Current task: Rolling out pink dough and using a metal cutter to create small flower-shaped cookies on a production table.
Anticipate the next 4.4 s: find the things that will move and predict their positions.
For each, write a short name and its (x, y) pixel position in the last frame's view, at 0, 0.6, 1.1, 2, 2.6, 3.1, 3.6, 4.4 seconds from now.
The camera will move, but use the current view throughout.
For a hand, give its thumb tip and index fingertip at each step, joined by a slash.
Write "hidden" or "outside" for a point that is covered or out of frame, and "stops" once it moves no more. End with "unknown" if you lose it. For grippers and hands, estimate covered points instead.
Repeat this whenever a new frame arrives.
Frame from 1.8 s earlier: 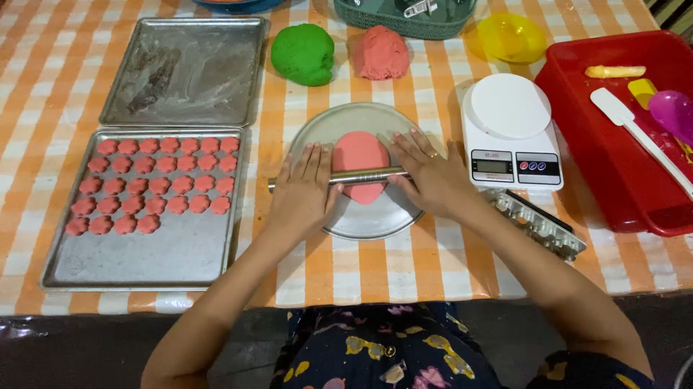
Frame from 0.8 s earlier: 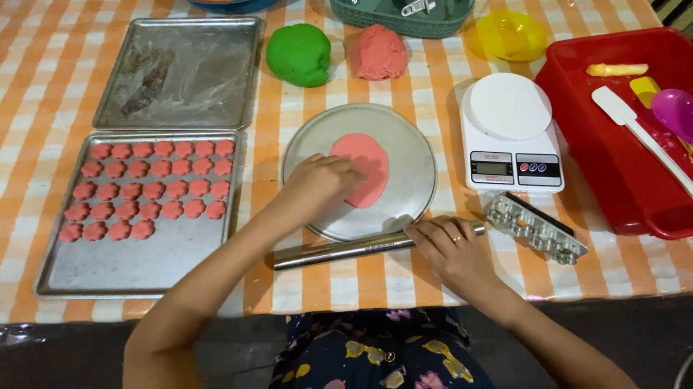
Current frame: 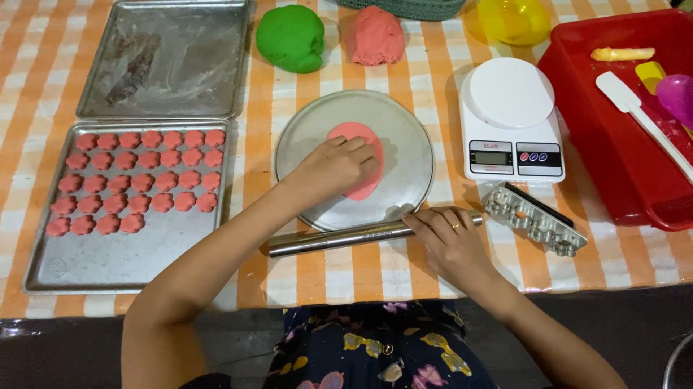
steel rolling pin: (376, 233) (375, 233) (376, 233) (371, 229) (366, 164) (364, 159) (367, 181) (363, 135)
left hand: (364, 167)/(362, 169) (361, 164)/(357, 164) (366, 168)/(360, 166) (327, 139)/(332, 151) (334, 223)/(336, 219) (310, 182)/(319, 163) (328, 195)/(305, 166) (307, 77)/(299, 47)
right hand: (428, 230)/(403, 217) (427, 230)/(404, 216) (427, 228)/(402, 215) (424, 225)/(406, 213) (415, 180)/(404, 159) (412, 168)/(400, 147) (403, 180)/(399, 160) (399, 49)/(395, 49)

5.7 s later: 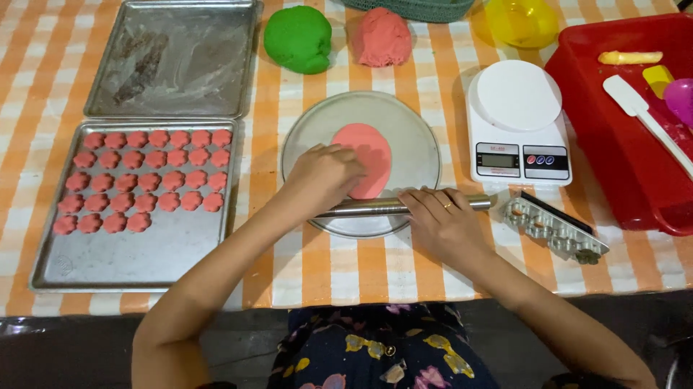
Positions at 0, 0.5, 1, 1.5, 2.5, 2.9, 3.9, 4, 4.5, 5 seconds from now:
steel rolling pin: (388, 206) (388, 205) (388, 206) (386, 206) (392, 230) (380, 179) (370, 145) (370, 139) (369, 167) (375, 203)
left hand: (357, 179)/(363, 178) (364, 171)/(361, 175) (366, 167)/(366, 168) (332, 134)/(335, 139) (285, 242)/(278, 239) (314, 195)/(328, 179) (328, 87)/(310, 59) (317, 69)/(304, 45) (337, 143)/(331, 119) (347, 236)/(337, 181)
right hand: (411, 213)/(401, 194) (410, 212)/(402, 194) (410, 211)/(400, 194) (410, 210)/(400, 194) (438, 209)/(429, 202) (409, 187)/(401, 169) (385, 90)/(398, 56) (393, 70)/(402, 36) (393, 147)/(387, 123) (399, 231)/(396, 186)

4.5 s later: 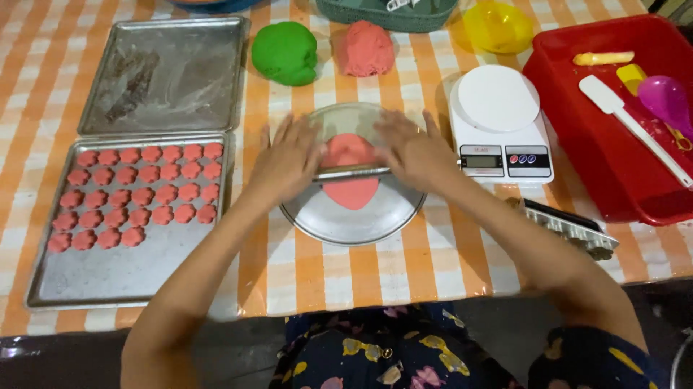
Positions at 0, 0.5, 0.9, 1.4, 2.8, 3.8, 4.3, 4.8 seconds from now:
steel rolling pin: (357, 172) (365, 207) (358, 160) (353, 125) (612, 69) (579, 117) stops
metal cookie cutter with black handle: (566, 228) (566, 228) (566, 228) (566, 228) (566, 228) (566, 228) (497, 217) (355, 251)
left hand: (327, 150)/(320, 128) (340, 240)/(329, 187) (333, 141)/(326, 109) (301, 25)/(290, 22) (328, 239)/(322, 194) (330, 253)/(318, 208) (346, 243)/(347, 205) (368, 260)/(366, 207)
right hand: (381, 151)/(375, 128) (391, 233)/(386, 189) (364, 141)/(377, 105) (393, 33)/(393, 33) (605, 102)/(616, 97) (594, 256)/(593, 213) (503, 235)/(503, 208) (404, 255)/(384, 222)

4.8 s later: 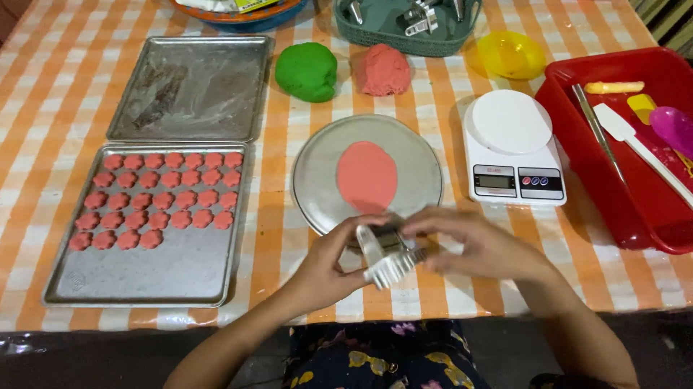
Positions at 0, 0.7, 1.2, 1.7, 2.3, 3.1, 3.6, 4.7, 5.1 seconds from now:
metal cookie cutter with black handle: (390, 253) (372, 170) (369, 172) (372, 177) (372, 181) (368, 172) stops
left hand: (384, 271)/(384, 219) (368, 178)/(383, 171) (343, 188)/(379, 163) (398, 106)/(407, 102) (389, 135)/(386, 137) (364, 133)/(403, 116) (363, 134)/(404, 119) (366, 134)/(400, 102) (366, 134)/(401, 99)
right hand: (421, 267)/(402, 234) (383, 153)/(377, 134) (385, 157)/(377, 132) (364, 124)/(353, 98) (320, 144)/(318, 114) (390, 191)/(378, 164) (401, 161)/(392, 169) (391, 159)/(394, 160) (377, 154)/(374, 144)

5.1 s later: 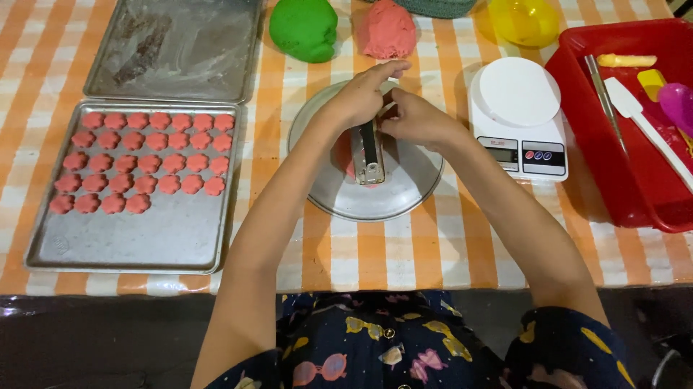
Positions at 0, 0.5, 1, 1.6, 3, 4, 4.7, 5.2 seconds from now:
flattened pink dough sheet: (345, 152) (345, 152) (345, 152) (345, 152) (345, 152) (355, 137) (314, 80) hidden
pink dough scrap strip: (396, 132) (400, 137) (417, 202) (450, 102) (405, 34) stops
left hand: (367, 100)/(407, 63) (366, 99)/(406, 67) (366, 97)/(407, 70) (362, 100)/(406, 69) (375, 93)/(410, 68) (355, 175)/(354, 141) (291, 80)/(298, 86) (352, 193)/(353, 194)
right hand: (379, 123)/(375, 113) (402, 126)/(395, 139) (419, 235)/(421, 236) (480, 46)/(447, 72) (396, 155)/(364, 141) stops

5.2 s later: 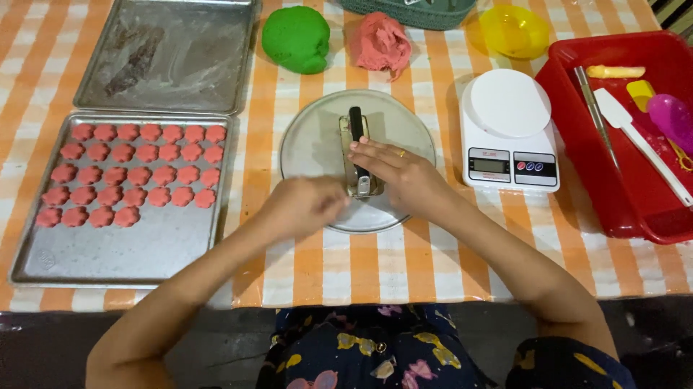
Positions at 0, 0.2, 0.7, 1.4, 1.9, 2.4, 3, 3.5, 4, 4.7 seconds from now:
metal cookie cutter with black handle: (357, 152) (359, 152) (360, 152) (360, 153) (359, 152) (361, 154) (360, 152) (366, 145) (430, 69) (434, 71)
flattened pink dough sheet: hidden hidden hidden (321, 122) (345, 63) (384, 45) hidden hidden hidden hidden
left hand: (340, 205)/(341, 206) (341, 211)/(354, 207) (339, 210)/(343, 205) (335, 115)/(373, 124) (369, 43)/(353, 61) (388, 46)/(399, 24) (343, 161)/(324, 123) (351, 213)/(327, 139) (346, 211)/(325, 131) (355, 143)/(357, 131)
right hand: (386, 165)/(351, 160) (386, 163)/(352, 159) (388, 165)/(351, 158) (386, 168)/(351, 158) (392, 168)/(353, 158) (389, 171)/(353, 158) (375, 133)/(366, 101) (362, 128)/(361, 89) (418, 60)/(436, 29) (412, 150)/(401, 137)

